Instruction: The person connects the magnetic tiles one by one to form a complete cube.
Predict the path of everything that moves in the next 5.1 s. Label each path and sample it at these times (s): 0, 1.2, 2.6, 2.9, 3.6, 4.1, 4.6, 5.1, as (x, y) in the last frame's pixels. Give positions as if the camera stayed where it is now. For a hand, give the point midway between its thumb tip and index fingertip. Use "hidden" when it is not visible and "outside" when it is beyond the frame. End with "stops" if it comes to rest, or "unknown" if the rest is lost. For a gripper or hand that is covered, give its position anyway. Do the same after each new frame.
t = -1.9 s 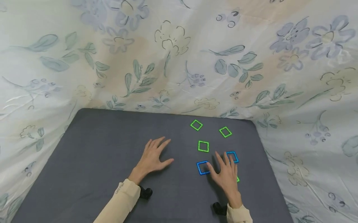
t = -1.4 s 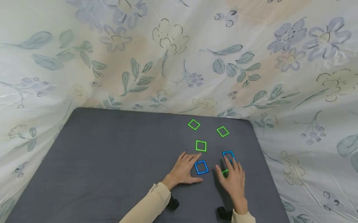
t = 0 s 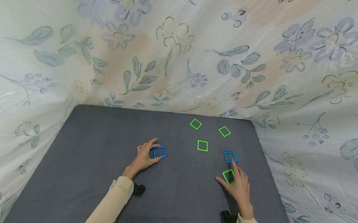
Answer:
green square magnetic tile: (229, 176) (230, 176) (222, 166) (211, 160) (180, 150) (172, 152) stops
left hand: (161, 149) (161, 150) (161, 155) (162, 155) (165, 155) stops
right hand: (226, 170) (231, 176) (222, 165) (211, 159) (180, 151) (172, 152) stops

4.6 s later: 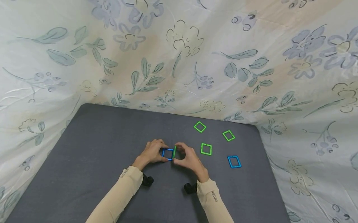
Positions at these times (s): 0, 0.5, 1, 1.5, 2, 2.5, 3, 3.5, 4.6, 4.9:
green square magnetic tile: (175, 153) (175, 152) (174, 153) (174, 153) (174, 153) (174, 153) (173, 149) (169, 147) stops
right hand: (175, 153) (175, 152) (175, 153) (175, 153) (175, 153) (176, 154) (185, 155) (193, 158) (209, 150) (208, 149)

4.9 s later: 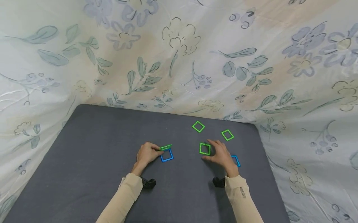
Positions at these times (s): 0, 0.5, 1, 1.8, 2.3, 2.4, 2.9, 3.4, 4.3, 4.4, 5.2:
green square magnetic tile: (205, 149) (203, 150) (204, 152) (199, 144) (186, 147) (184, 149) (174, 154) (171, 154) stops
right hand: (206, 149) (204, 151) (204, 154) (199, 144) (186, 148) (184, 149) (175, 155) (172, 156) (170, 154) stops

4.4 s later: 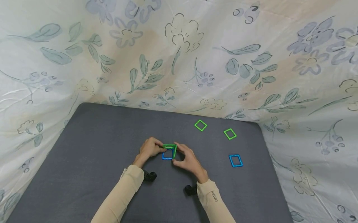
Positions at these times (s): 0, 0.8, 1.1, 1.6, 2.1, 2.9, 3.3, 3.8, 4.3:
left hand: (166, 149) (166, 149) (166, 149) (166, 149) (164, 148) (176, 146) (177, 147) (175, 147) (172, 145)
right hand: (174, 152) (172, 152) (172, 152) (172, 152) (172, 153) (172, 152) (172, 154) (174, 154) (184, 154)

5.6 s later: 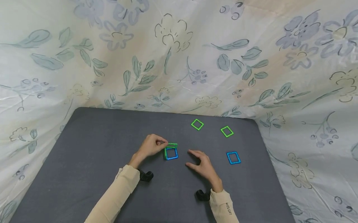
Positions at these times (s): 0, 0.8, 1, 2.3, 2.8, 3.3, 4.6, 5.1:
blue square magnetic tile: (233, 157) (233, 157) (233, 157) (234, 159) (233, 161) (229, 154) (180, 155) (178, 151)

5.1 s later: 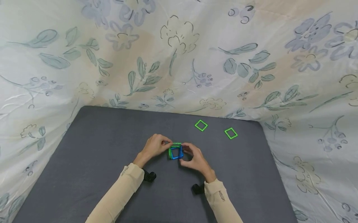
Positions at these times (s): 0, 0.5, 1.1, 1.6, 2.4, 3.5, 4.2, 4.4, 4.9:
green square magnetic tile: (170, 153) (170, 153) (170, 152) (170, 152) (170, 153) (171, 155) (173, 157) (174, 158) (175, 160)
left hand: (174, 144) (174, 144) (174, 144) (174, 145) (174, 144) (179, 145) (179, 147) (178, 148) (179, 150)
right hand: (182, 153) (181, 151) (182, 152) (182, 152) (182, 151) (186, 154) (197, 156) stops

